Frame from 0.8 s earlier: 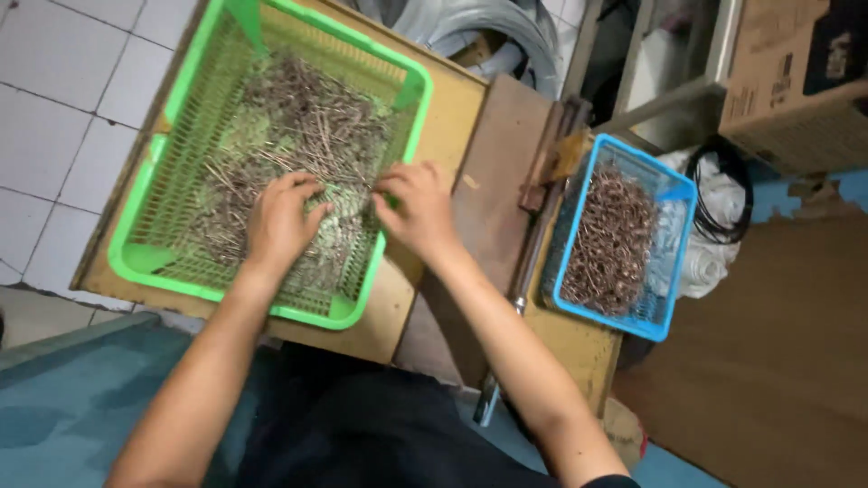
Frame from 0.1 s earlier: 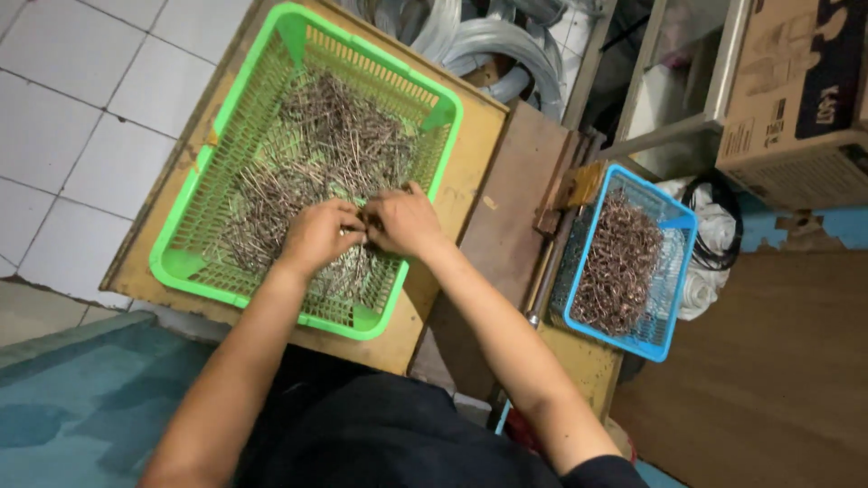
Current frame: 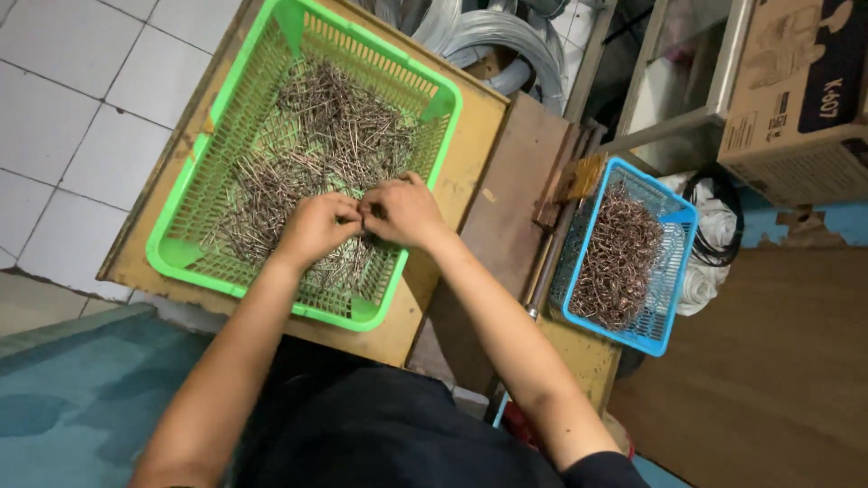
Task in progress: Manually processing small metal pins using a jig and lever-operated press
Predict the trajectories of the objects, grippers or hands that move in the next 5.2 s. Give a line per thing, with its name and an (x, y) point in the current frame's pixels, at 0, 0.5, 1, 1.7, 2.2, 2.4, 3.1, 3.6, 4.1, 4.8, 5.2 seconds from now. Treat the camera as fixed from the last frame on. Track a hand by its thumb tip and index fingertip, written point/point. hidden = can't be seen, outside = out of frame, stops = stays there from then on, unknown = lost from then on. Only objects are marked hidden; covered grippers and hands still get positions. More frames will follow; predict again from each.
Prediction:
small copper-colored metal pin: hidden (439, 204) (519, 239) (534, 203) (543, 187) (547, 182) (568, 198) (569, 197) (572, 197) (579, 197) (581, 196)
long steel press lever: (538, 287) (538, 287) (538, 287) (542, 281) (560, 283) (580, 286) (566, 288) (564, 284) (546, 283) (554, 279) (547, 274)
left hand: (362, 227)/(364, 221) (430, 203)/(427, 193) (512, 239)/(514, 231) (524, 200)/(525, 195) (535, 184)/(536, 179) (541, 179)/(542, 176) (562, 196)/(565, 193) (562, 195)/(567, 191) (564, 196)/(570, 193) (572, 194)/(573, 198) (572, 196)/(577, 193)
right hand: (363, 221)/(368, 214) (457, 202)/(434, 213) (532, 240)/(524, 242) (540, 282)/(553, 292) (559, 300)/(565, 312) (584, 299)/(592, 310) (570, 299)/(575, 306) (565, 301)/(571, 306) (544, 295)/(551, 305) (574, 280)/(546, 318) (558, 278)/(525, 316)

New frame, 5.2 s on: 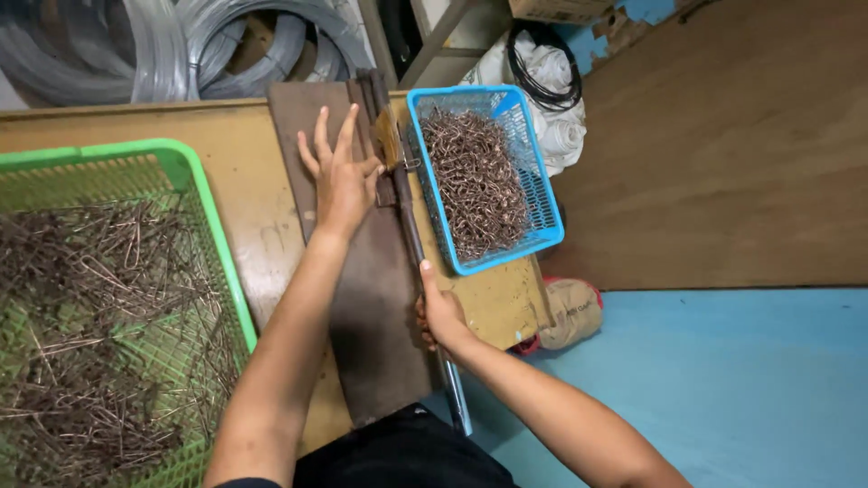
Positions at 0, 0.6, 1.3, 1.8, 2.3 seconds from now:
small copper-colored metal pin: (391, 167) (386, 168) (388, 170) (390, 181) (358, 191)
long steel press lever: (416, 255) (412, 247) (415, 250) (446, 255) (418, 257)
left hand: (383, 173)/(385, 167) (379, 173)/(379, 169) (382, 172)/(382, 169) (383, 184)/(383, 180) (346, 201)/(344, 200)
right hand: (421, 262)/(418, 315) (416, 261)/(409, 315) (418, 284)/(429, 292) (445, 269)/(456, 275) (421, 291)/(431, 290)

